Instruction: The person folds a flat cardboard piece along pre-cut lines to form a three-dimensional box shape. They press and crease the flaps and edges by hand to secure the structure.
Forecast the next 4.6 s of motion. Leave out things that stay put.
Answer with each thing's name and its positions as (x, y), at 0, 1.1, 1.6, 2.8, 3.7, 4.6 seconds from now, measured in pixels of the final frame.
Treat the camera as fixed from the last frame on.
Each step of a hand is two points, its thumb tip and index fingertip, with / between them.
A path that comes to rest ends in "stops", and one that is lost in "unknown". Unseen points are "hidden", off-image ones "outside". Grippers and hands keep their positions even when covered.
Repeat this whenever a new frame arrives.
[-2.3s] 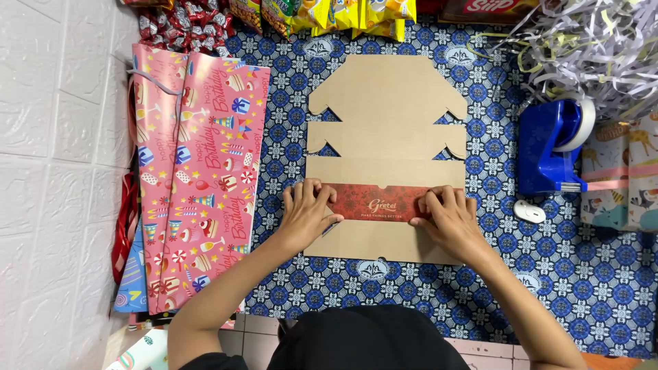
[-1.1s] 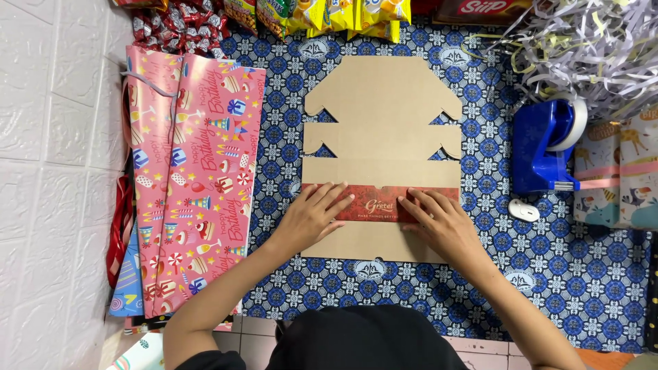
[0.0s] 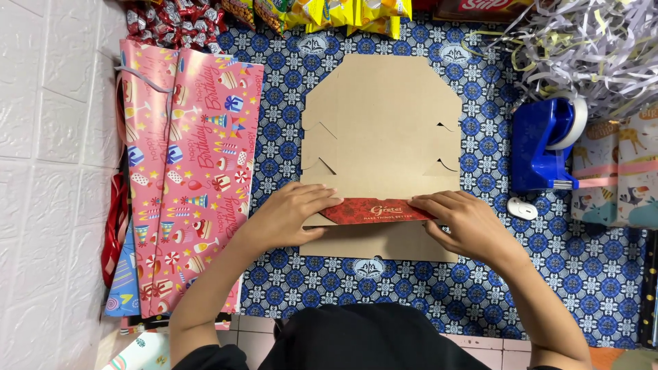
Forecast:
red and brown printed cardboard box blank: (380, 164) (379, 140) (375, 146) (377, 148) (385, 159) (372, 161)
left hand: (326, 232)/(338, 205) (320, 122)/(312, 123) (319, 126)/(310, 101) (358, 152)/(361, 121) (368, 156)/(369, 123) (373, 164)/(364, 129)
right hand: (426, 216)/(414, 207) (417, 123)/(419, 111) (408, 130)/(402, 117) (400, 156)/(403, 126) (386, 155)/(388, 125) (388, 161)/(393, 129)

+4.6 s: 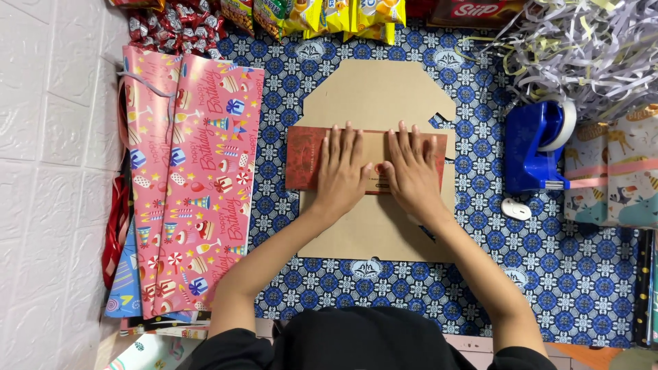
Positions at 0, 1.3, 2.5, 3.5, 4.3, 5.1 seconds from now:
red and brown printed cardboard box blank: (368, 162) (365, 160) (369, 158) (373, 174) (370, 175) (367, 186)
left hand: (369, 165)/(360, 132) (367, 162)/(365, 129) (333, 162)/(322, 128) (376, 193)/(383, 163) (378, 192)/(382, 164) (386, 185)/(380, 174)
right hand: (384, 162)/(389, 131) (372, 163)/(378, 132) (387, 174)/(396, 129) (392, 119)/(400, 81) (395, 132)/(397, 120) (387, 191)/(366, 177)

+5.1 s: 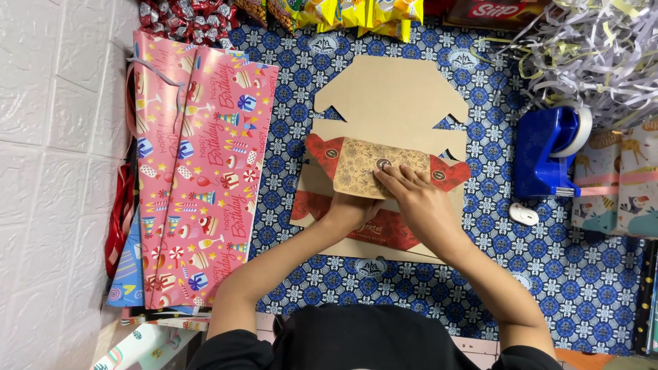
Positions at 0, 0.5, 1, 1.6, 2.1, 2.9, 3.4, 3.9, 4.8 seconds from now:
red and brown printed cardboard box blank: (377, 185) (379, 189) (377, 189) (370, 191) (369, 190) (368, 191) stops
left hand: (396, 184)/(391, 173) (368, 172)/(371, 163) (313, 167)/(319, 160) (374, 185)/(384, 153) (373, 182)/(382, 155) (367, 184)/(386, 154) (365, 187)/(389, 156) (371, 188)/(388, 159) (376, 183)/(392, 154)
right hand: (398, 191)/(377, 176) (396, 197)/(378, 177) (391, 201)/(377, 179) (368, 210)/(372, 184) (372, 207)/(373, 182) (386, 189)/(415, 156) (388, 190)/(416, 156) (386, 192)/(411, 159) (390, 181)/(393, 158)

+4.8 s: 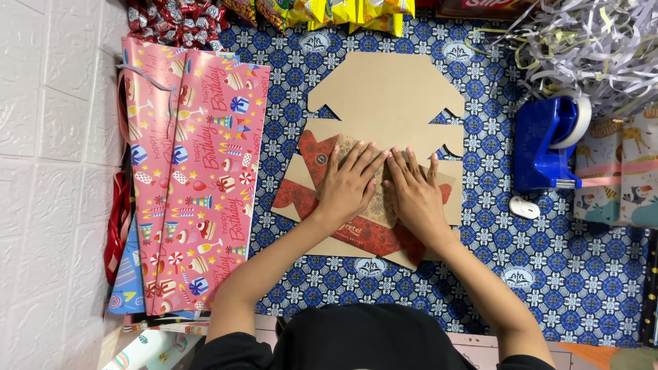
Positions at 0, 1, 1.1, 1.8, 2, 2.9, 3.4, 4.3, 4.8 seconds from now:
red and brown printed cardboard box blank: (362, 194) (362, 193) (362, 194) (360, 193) (360, 193) (362, 193) (363, 193) (382, 192) (382, 193)
left hand: (372, 182)/(387, 152) (374, 181)/(388, 153) (374, 181)/(388, 153) (375, 183)/(393, 156) (375, 182)/(392, 157) (364, 172)/(371, 146) (362, 173)/(356, 141) (368, 176)/(369, 143) (364, 174)/(365, 145)
right hand: (385, 180)/(387, 156) (416, 172)/(411, 164) (415, 171)/(408, 159) (414, 173)/(402, 160) (415, 174)/(403, 161) (441, 187)/(425, 171) (437, 188)/(426, 173) (380, 170)/(375, 145) (417, 171)/(401, 149)

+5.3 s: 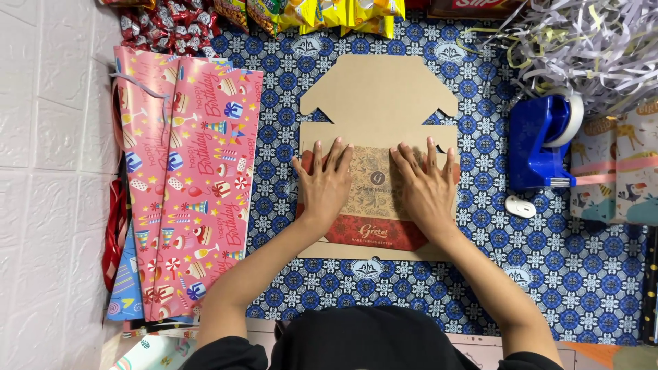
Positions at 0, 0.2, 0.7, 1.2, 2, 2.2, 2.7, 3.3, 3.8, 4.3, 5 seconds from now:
red and brown printed cardboard box blank: (377, 195) (378, 194) (377, 194) (383, 192) (385, 193) (384, 189) (375, 190) (364, 174) (363, 177) (366, 166) (364, 156)
left hand: (347, 173)/(350, 149) (342, 170)/(342, 148) (340, 169)/(336, 148) (359, 171)/(370, 147) (340, 163)/(339, 135) (336, 179)/(344, 159) (368, 246)/(370, 228) (366, 243)/(364, 245) (343, 247)/(347, 252) (383, 256)/(377, 223) (395, 225)/(394, 196)
right hand: (410, 172)/(394, 152) (411, 170)/(397, 152) (426, 172)/(417, 152) (376, 169)/(372, 145) (390, 231)/(395, 175) (396, 207)/(391, 186) (437, 118)/(435, 121) (440, 158)/(441, 134) (455, 160)/(445, 136) (444, 169)/(463, 135) (437, 215)/(461, 190)

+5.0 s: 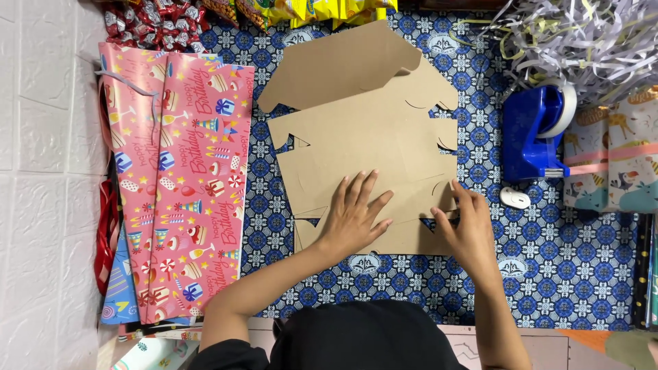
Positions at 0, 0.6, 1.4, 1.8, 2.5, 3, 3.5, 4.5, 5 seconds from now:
red and brown printed cardboard box blank: (360, 151) (359, 150) (360, 148) (358, 147) (357, 148) (369, 140) (370, 141) (372, 142) (367, 146)
left hand: (392, 220)/(390, 191) (390, 220)/(404, 194) (372, 203)/(388, 181) (393, 227)/(397, 217) (392, 228)/(401, 215) (393, 223)/(398, 211) (393, 221)/(398, 210) (391, 222)/(400, 211) (396, 225)/(399, 214)
right hand: (434, 210)/(457, 183) (420, 218)/(424, 195) (405, 225)/(408, 199) (400, 230)/(406, 199) (414, 205)/(409, 190) (416, 210)/(411, 196) (412, 221)/(413, 208) (428, 235)/(420, 229) (429, 184)/(448, 161)

